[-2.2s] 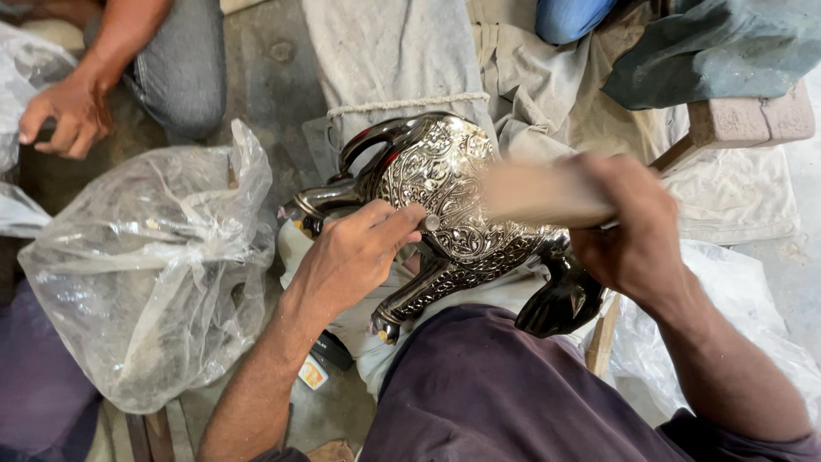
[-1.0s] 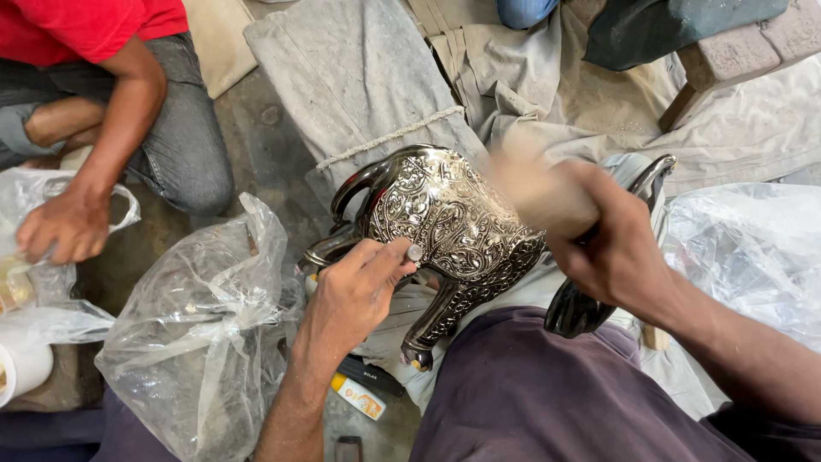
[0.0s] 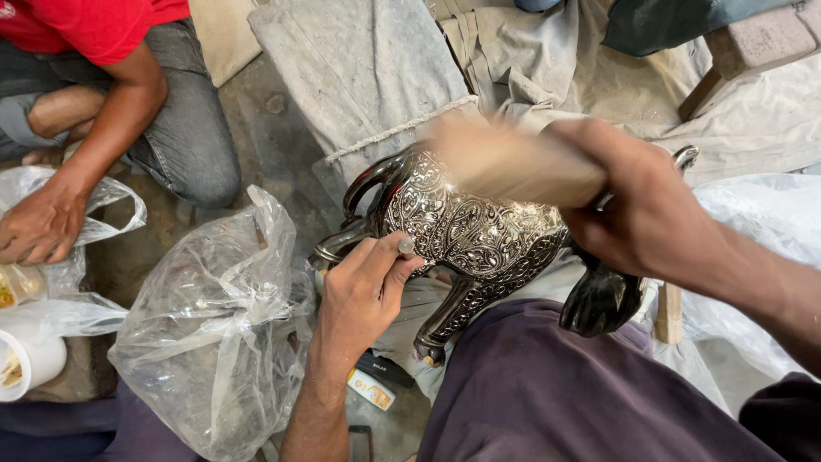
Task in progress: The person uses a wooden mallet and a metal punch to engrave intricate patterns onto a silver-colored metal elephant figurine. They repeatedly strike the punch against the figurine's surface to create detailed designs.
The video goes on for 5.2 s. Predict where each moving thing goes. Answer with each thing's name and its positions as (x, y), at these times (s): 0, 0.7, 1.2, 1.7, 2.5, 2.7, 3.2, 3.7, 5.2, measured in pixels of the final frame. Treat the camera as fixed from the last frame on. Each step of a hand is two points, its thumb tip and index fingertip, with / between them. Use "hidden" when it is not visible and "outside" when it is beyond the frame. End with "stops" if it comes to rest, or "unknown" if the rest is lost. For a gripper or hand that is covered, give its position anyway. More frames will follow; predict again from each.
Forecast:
wooden mallet stick: (545, 169) (555, 175) (565, 177) (556, 179) (558, 221) (578, 223) (588, 160) (569, 181) (594, 158)
left hand: (417, 259)/(405, 237) (418, 257)/(403, 244) (420, 257)/(407, 244) (418, 252)/(412, 230) (421, 263)/(416, 238) (416, 253)/(404, 235) (422, 256)/(413, 227) (424, 253)/(412, 235) (413, 250)/(400, 221)
right hand: (572, 202)/(541, 149) (560, 162)/(523, 143) (566, 169)/(535, 150) (576, 189)/(561, 141) (579, 233)/(563, 181) (601, 228)/(572, 188) (602, 157)/(563, 128) (597, 183)/(544, 146) (597, 145)/(563, 129)

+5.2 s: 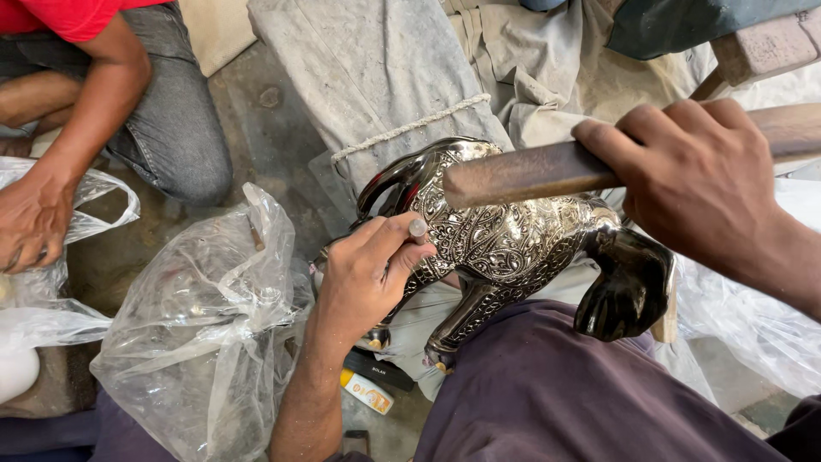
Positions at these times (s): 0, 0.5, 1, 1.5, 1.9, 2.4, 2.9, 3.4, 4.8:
wooden mallet stick: (622, 158) (597, 166) (581, 147) (579, 187) (569, 186) (564, 182) (555, 169) (528, 205) (563, 193)
metal engraving punch: (418, 231) (421, 230) (423, 229) (422, 236) (321, 280) (350, 281) (385, 271) hidden hidden
left hand: (431, 248)/(419, 216) (438, 250)/(428, 226) (433, 253)/(423, 219) (434, 254)/(423, 222) (351, 274)/(332, 267) (377, 280)/(358, 271) (409, 275)/(387, 266) (410, 270)/(394, 264) (416, 273)/(402, 257)
right hand: (626, 145)/(592, 126) (615, 156)/(586, 134) (611, 174)/(582, 116) (598, 175)/(584, 149) (588, 209)/(580, 166) (574, 216)/(575, 166) (591, 199)/(568, 143) (531, 181)/(480, 168) (570, 165)/(532, 160)

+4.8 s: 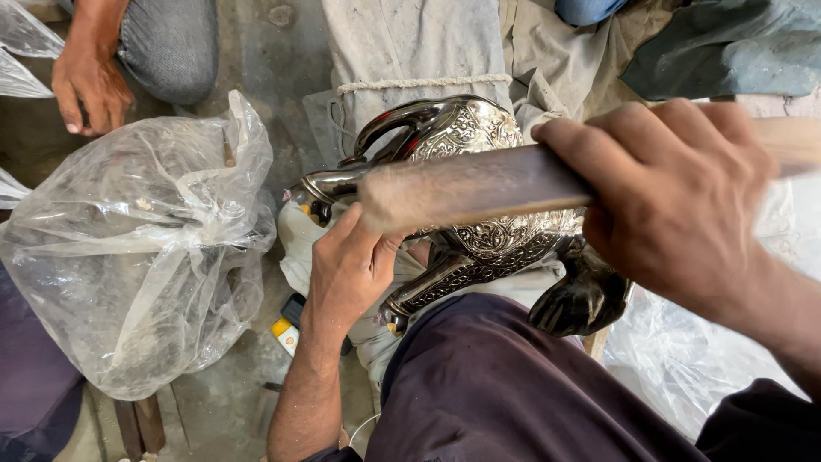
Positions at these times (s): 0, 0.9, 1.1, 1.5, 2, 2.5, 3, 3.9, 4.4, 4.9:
wooden mallet stick: (577, 173) (562, 178) (597, 175) (619, 162) (584, 143) (553, 71) (500, 73) (544, 101) (588, 160) (583, 161)
metal engraving punch: hidden hidden hidden (400, 201) (389, 185) (400, 182) (403, 189) (405, 202) (409, 206) (413, 210)
left hand: (403, 226)/(395, 205) (408, 232)/(403, 211) (409, 233)/(405, 218) (413, 218)/(405, 190) (410, 203)/(399, 181) (416, 202)/(401, 181) (424, 206)/(410, 188) (424, 212)/(412, 199) (423, 221)/(422, 190) (425, 220)/(419, 200)
right hand: (589, 151)/(563, 131) (588, 180)/(556, 135) (586, 148)/(566, 133) (638, 151)/(616, 124) (616, 151)/(617, 108) (537, 156)/(555, 106) (518, 149)/(528, 100) (562, 159)/(576, 104) (589, 156)/(586, 122) (597, 173)/(591, 133)

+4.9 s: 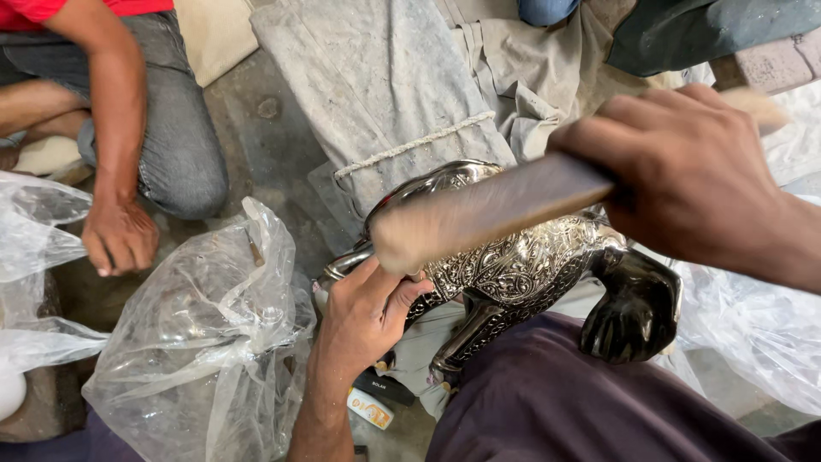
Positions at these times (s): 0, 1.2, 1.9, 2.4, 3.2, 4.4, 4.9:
wooden mallet stick: (571, 180) (562, 163) (520, 100) (514, 123) (544, 136) (563, 165) (553, 164)
metal engraving punch: (416, 275) (402, 262) (391, 246) (388, 246) (399, 253) (406, 255) (405, 256)
left hand: (430, 280)/(418, 264) (423, 277)/(406, 250) (416, 259)/(401, 248) (412, 257)/(399, 242) (417, 265)/(404, 251) stops
right hand: (589, 187)/(572, 152) (616, 165)/(570, 120) (560, 105)/(508, 55) (546, 129)/(492, 87) (566, 126)/(507, 98) (617, 165)/(557, 127) (605, 157)/(542, 117)

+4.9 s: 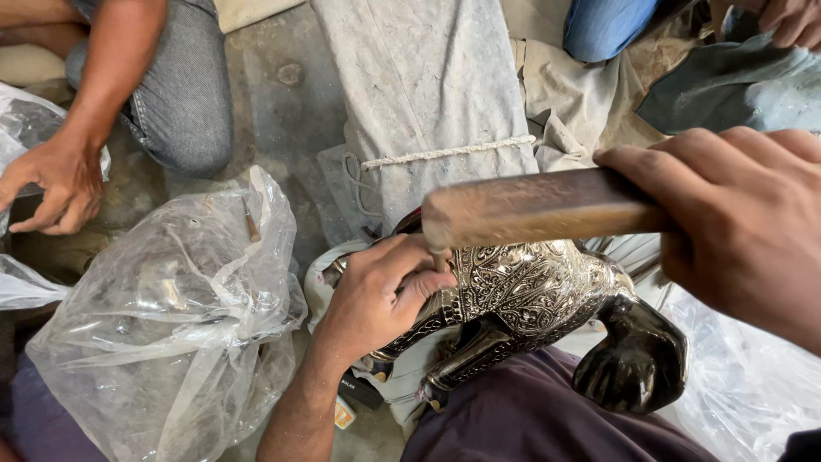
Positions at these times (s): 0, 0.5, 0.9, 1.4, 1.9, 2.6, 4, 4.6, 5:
wooden mallet stick: (616, 201) (645, 180) (620, 230) (604, 254) (605, 265) (651, 281) (665, 300) (618, 325) (633, 331)
metal engraving punch: (440, 261) (444, 247) (389, 285) (369, 372) (391, 367) (419, 326) (429, 319) hidden hidden
left hand: (453, 278)/(442, 260) (462, 270)/(454, 239) (416, 295)/(408, 284) (402, 373)/(381, 359) (425, 370)/(396, 342) (441, 325)/(425, 315) (440, 317)/(432, 312) (431, 325)/(436, 308) (427, 320)/(433, 307)
right hand: (670, 208)/(621, 151) (705, 177)/(645, 135) (630, 232)/(617, 198) (613, 292)/(623, 243) (611, 304)/(629, 252) (682, 268)/(682, 247) (678, 319)/(693, 285) (680, 330)/(676, 283) (683, 340)/(676, 294)

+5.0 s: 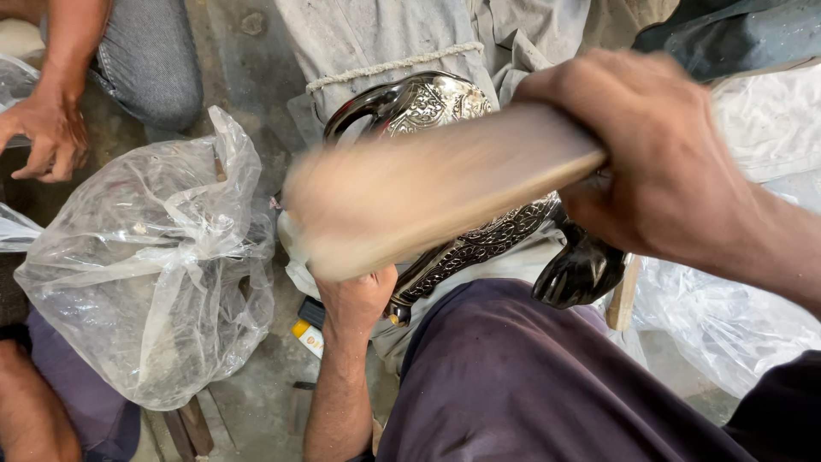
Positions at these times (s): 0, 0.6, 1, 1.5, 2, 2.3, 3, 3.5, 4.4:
wooden mallet stick: (507, 164) (553, 160) (588, 176) (477, 214) (567, 173) (541, 199) (512, 232) (566, 191) (536, 203)
left hand: (377, 240)/(377, 223) (379, 243)/(382, 229) (378, 241)/(370, 220) (386, 248)/(370, 231) (391, 251)/(375, 227) (391, 255)/(375, 227) (399, 259)/(388, 233) (404, 245)/(387, 233) (387, 251)/(385, 226)
right hand: (563, 169)/(528, 106) (554, 132)/(532, 114) (568, 158)/(556, 129) (541, 206)/(508, 134) (544, 160)/(544, 128) (516, 178)/(530, 144) (526, 202)/(545, 151) (542, 163)/(561, 150) (545, 180)/(528, 150)

